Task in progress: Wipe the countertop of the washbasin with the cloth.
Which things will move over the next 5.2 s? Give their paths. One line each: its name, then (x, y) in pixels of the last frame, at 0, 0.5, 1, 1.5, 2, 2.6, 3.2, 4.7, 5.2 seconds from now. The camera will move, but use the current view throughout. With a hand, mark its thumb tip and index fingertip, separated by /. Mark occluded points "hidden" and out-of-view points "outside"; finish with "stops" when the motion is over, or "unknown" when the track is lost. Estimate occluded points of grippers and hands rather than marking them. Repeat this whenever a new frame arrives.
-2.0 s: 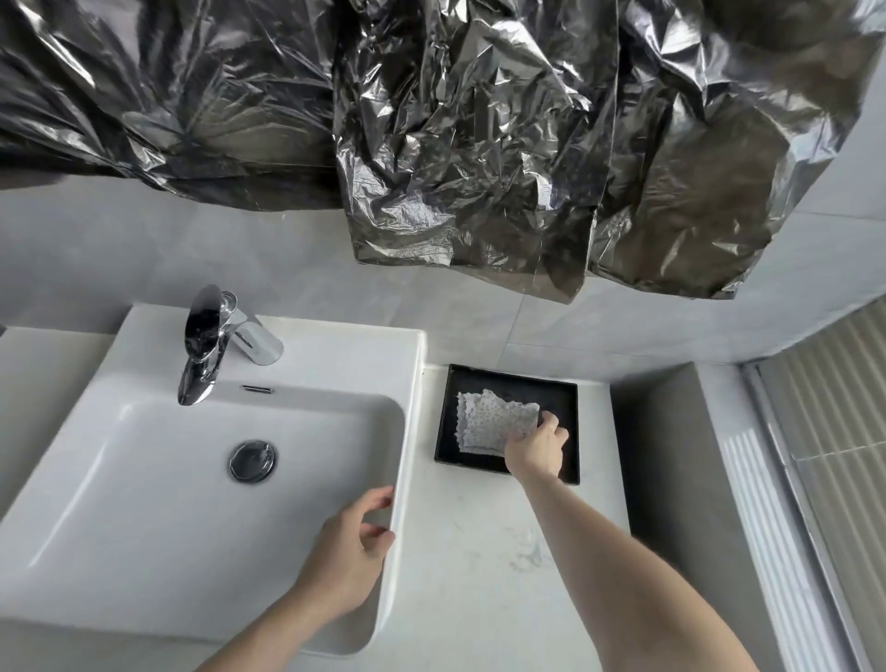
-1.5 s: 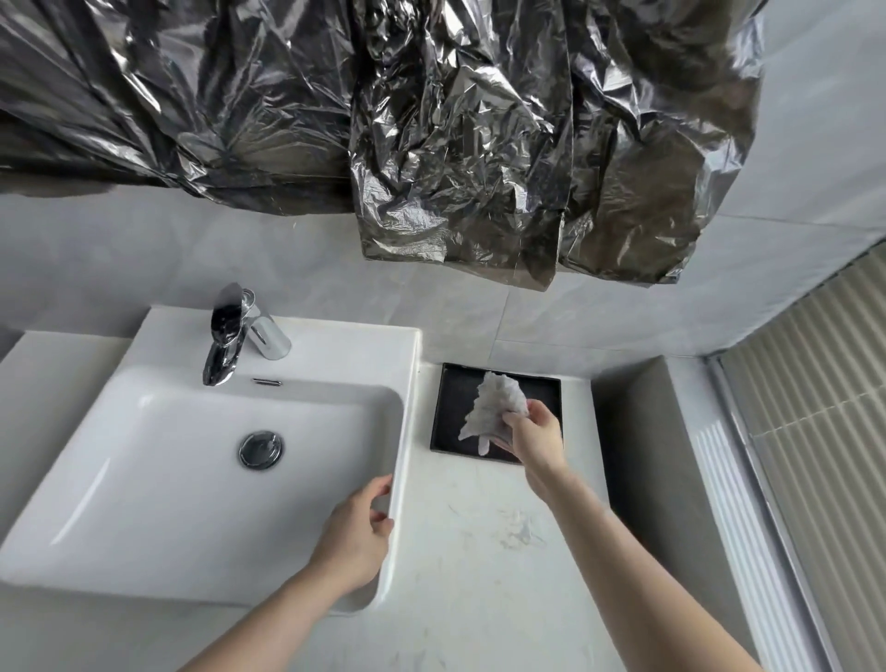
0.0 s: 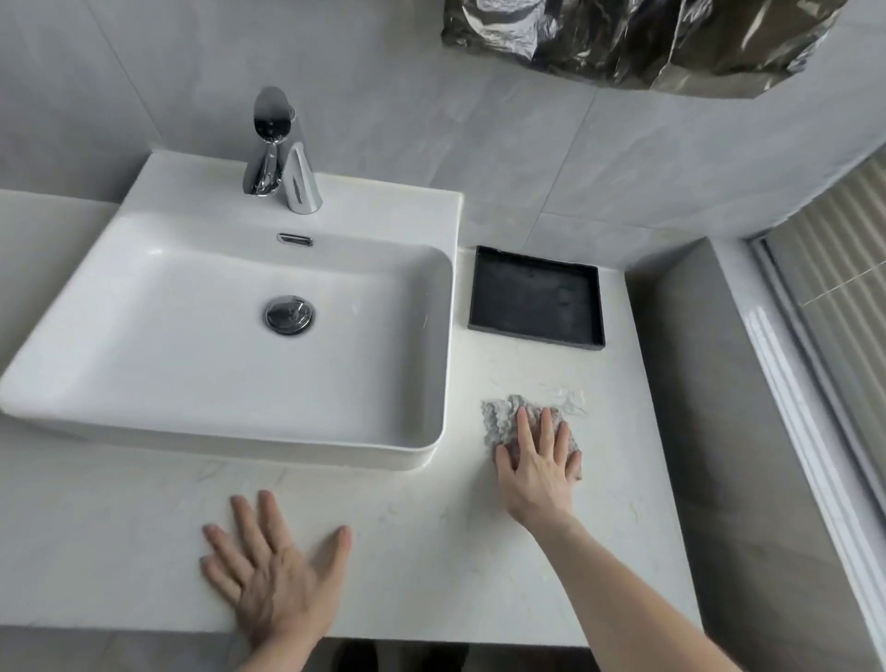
small gray cloth: (521, 424) (532, 393) (483, 370) (566, 378) (474, 402) (575, 402) (580, 401) (459, 460) (624, 431)
left hand: (347, 529)/(267, 503) (327, 534)/(263, 504) stops
right hand: (504, 445)/(525, 408) (524, 413)/(539, 378) (464, 393)/(475, 354) (557, 396)/(571, 364) (444, 430)/(451, 387) (555, 418)/(572, 383) (578, 421)/(588, 388) (458, 489)/(448, 445) (630, 447)/(632, 418)

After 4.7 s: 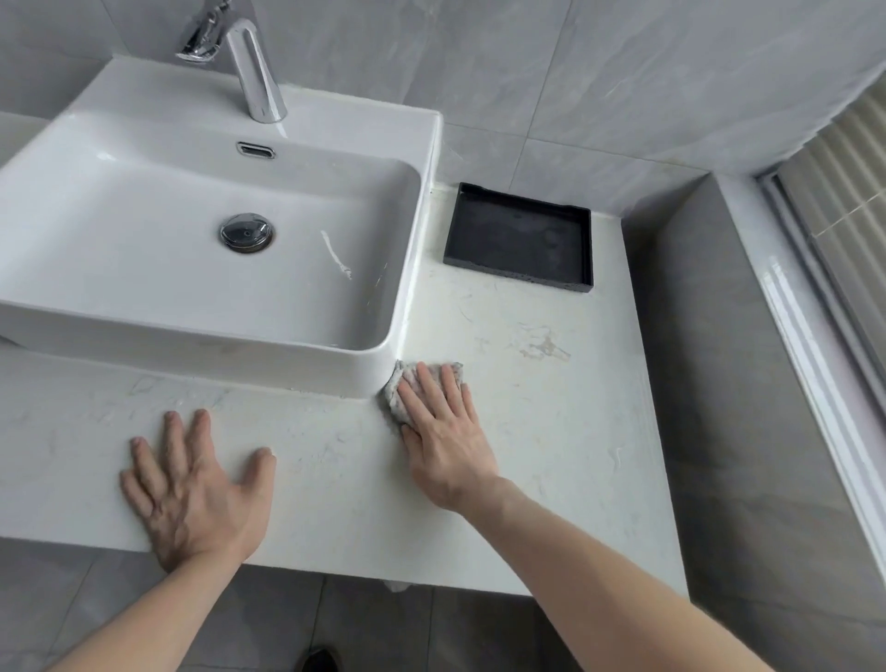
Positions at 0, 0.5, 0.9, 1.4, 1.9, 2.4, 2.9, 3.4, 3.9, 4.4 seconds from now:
small gray cloth: (418, 389) (607, 371) (395, 427) (617, 414) (432, 441) (604, 429) (550, 470) (504, 479) (622, 498) (435, 486)
right hand: (414, 419)/(407, 373) (612, 387)/(617, 359) (410, 457)/(395, 406) (631, 439)/(627, 403) (453, 465)/(450, 411) (603, 458)/(611, 430) (570, 502)/(571, 458) (527, 515)/(522, 462) (630, 529)/(632, 484) (425, 523)/(436, 460)

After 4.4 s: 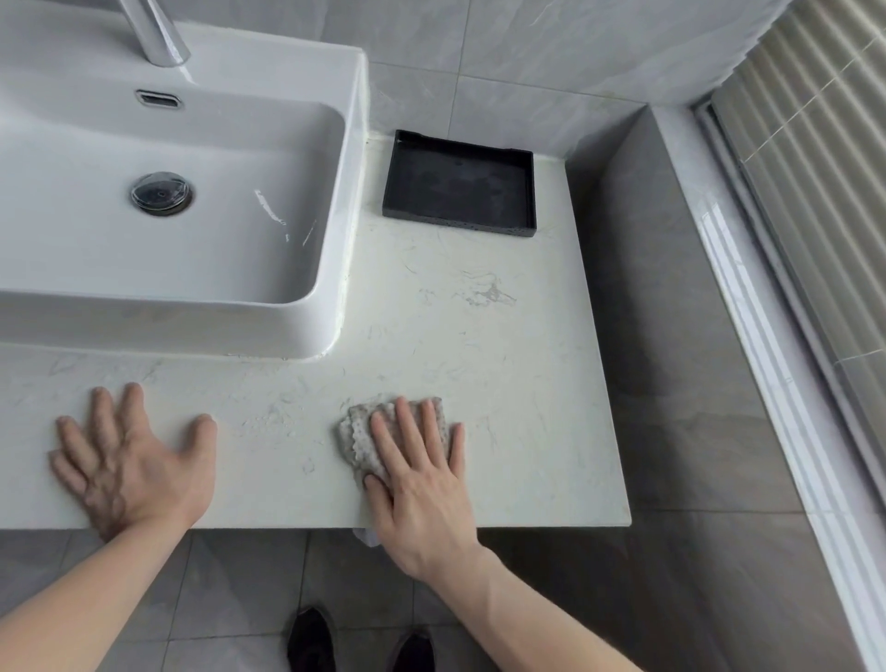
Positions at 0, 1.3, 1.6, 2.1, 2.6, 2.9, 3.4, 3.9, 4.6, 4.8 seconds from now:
small gray cloth: (383, 435) (486, 393) (529, 363) (317, 436) (540, 354) (429, 398) (300, 464) (450, 375) (357, 390) (371, 385)
left hand: (201, 424)/(132, 394) (199, 422)/(131, 392) (199, 422)/(130, 392) (199, 422)/(129, 392) (199, 422)/(127, 392) (199, 422)/(127, 391) (199, 427)/(127, 395) (200, 427)/(134, 397) (156, 445)/(151, 402) (20, 482)/(49, 427)
right hand: (376, 470)/(383, 410) (494, 423)/(505, 373) (525, 387)/(539, 352) (315, 477)/(319, 415) (523, 377)/(550, 341) (410, 433)/(433, 379) (287, 513)/(301, 446) (421, 392)/(461, 360) (344, 423)/(365, 373) (348, 414)/(381, 370)

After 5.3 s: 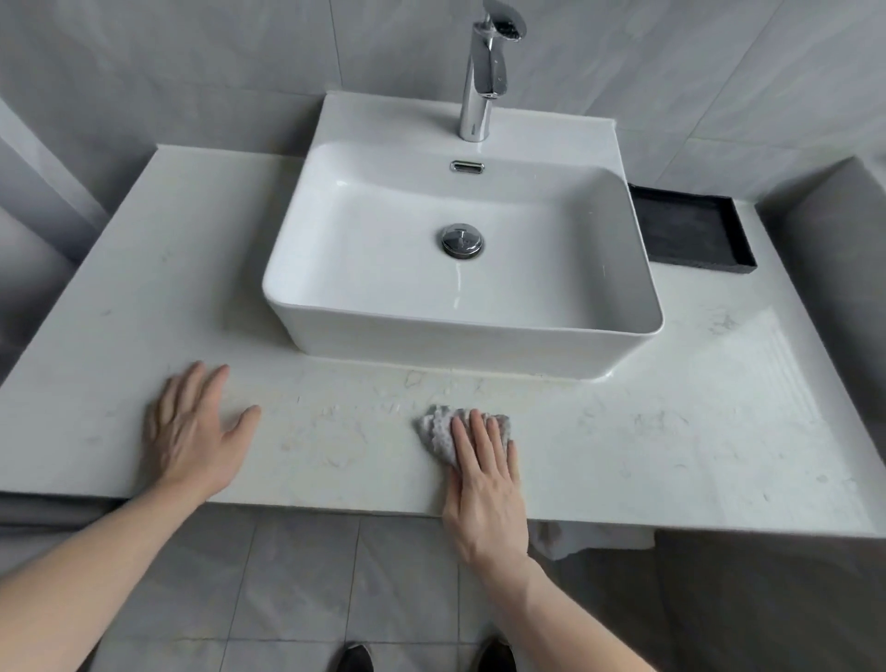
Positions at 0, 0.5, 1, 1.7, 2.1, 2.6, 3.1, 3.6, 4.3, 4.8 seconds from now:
small gray cloth: (461, 434) (625, 410) (505, 386) (613, 413) (404, 401) (504, 400) (319, 393) (494, 417) (330, 447) (510, 416)
left hand: (252, 410)/(222, 375) (253, 416)/(221, 377) (251, 416)/(221, 374) (250, 415)/(220, 373) (249, 415)/(220, 372) (246, 414)/(217, 373) (233, 422)/(220, 375) stops
right hand: (455, 468)/(460, 420) (636, 427)/(641, 409) (465, 402)/(507, 381) (584, 436)/(622, 407) (373, 439)/(404, 389) (492, 434)/(519, 389) (309, 432)/(322, 379) (476, 448)/(504, 405) (362, 493)/(340, 433) (488, 445)/(515, 409)

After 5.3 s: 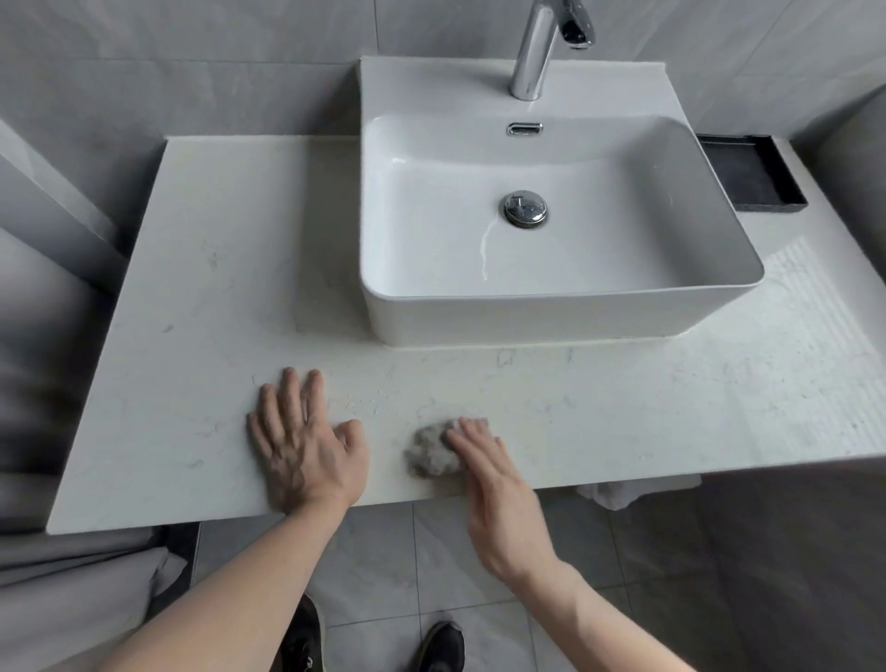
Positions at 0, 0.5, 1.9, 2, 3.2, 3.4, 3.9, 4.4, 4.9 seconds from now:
small gray cloth: (440, 449) (510, 416) (225, 447) (282, 439) (324, 406) (424, 379) (145, 436) (477, 363) (232, 384)
left hand: (341, 428)/(312, 381) (344, 430)/(323, 380) (90, 401)/(114, 400) (91, 402)/(117, 400) (90, 400)/(112, 408) (89, 400)/(106, 414) (92, 401)/(120, 411) (85, 399)/(115, 418) (89, 398)/(106, 417)
right hand: (488, 491)/(455, 429) (501, 450)/(520, 405) (261, 506)/(240, 431) (320, 485)/(299, 420) (349, 438)/(332, 395) (432, 410)/(443, 370) (162, 471)/(151, 413) (482, 390)/(494, 359) (233, 427)/(236, 365)

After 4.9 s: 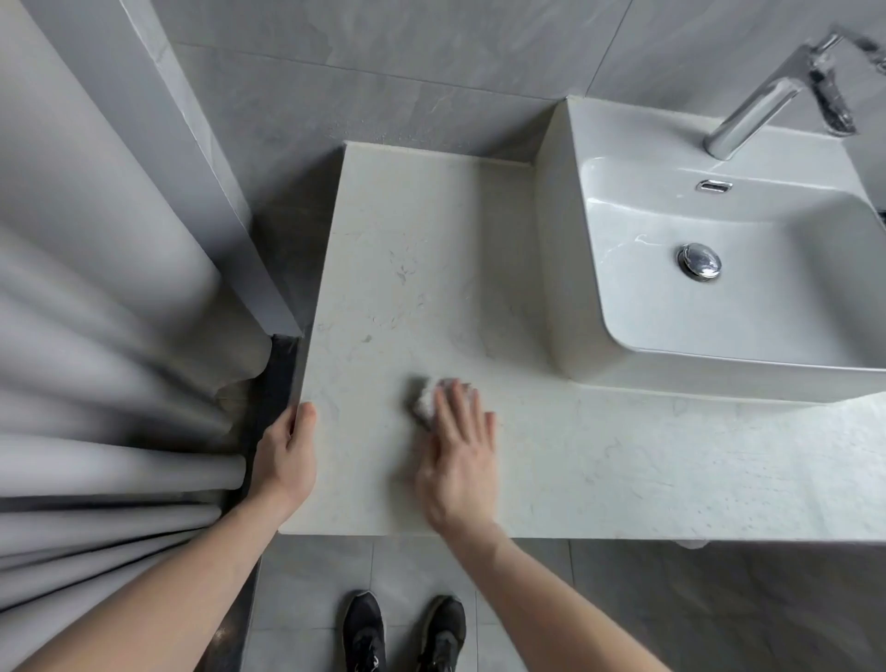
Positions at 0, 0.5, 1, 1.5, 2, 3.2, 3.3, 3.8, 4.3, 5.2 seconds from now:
small gray cloth: (438, 403) (551, 406) (474, 407) (395, 423) (524, 421) (557, 401) (504, 381) (445, 340) (412, 313) (487, 298)
left hand: (307, 401)/(321, 422) (312, 401)/(333, 400) (307, 401)/(321, 398) (305, 402)/(324, 414) (305, 405)/(320, 397) (305, 385)/(313, 379) (305, 384)/(313, 383) (303, 383)/(314, 370) stops
right hand: (438, 446)/(442, 385) (577, 438)/(566, 397) (474, 451)/(478, 397) (426, 460)/(412, 406) (504, 454)/(533, 415) (541, 430)/(566, 395) (488, 414)/(510, 372) (469, 361)/(460, 329) (410, 347)/(417, 306) (478, 318)/(500, 292)

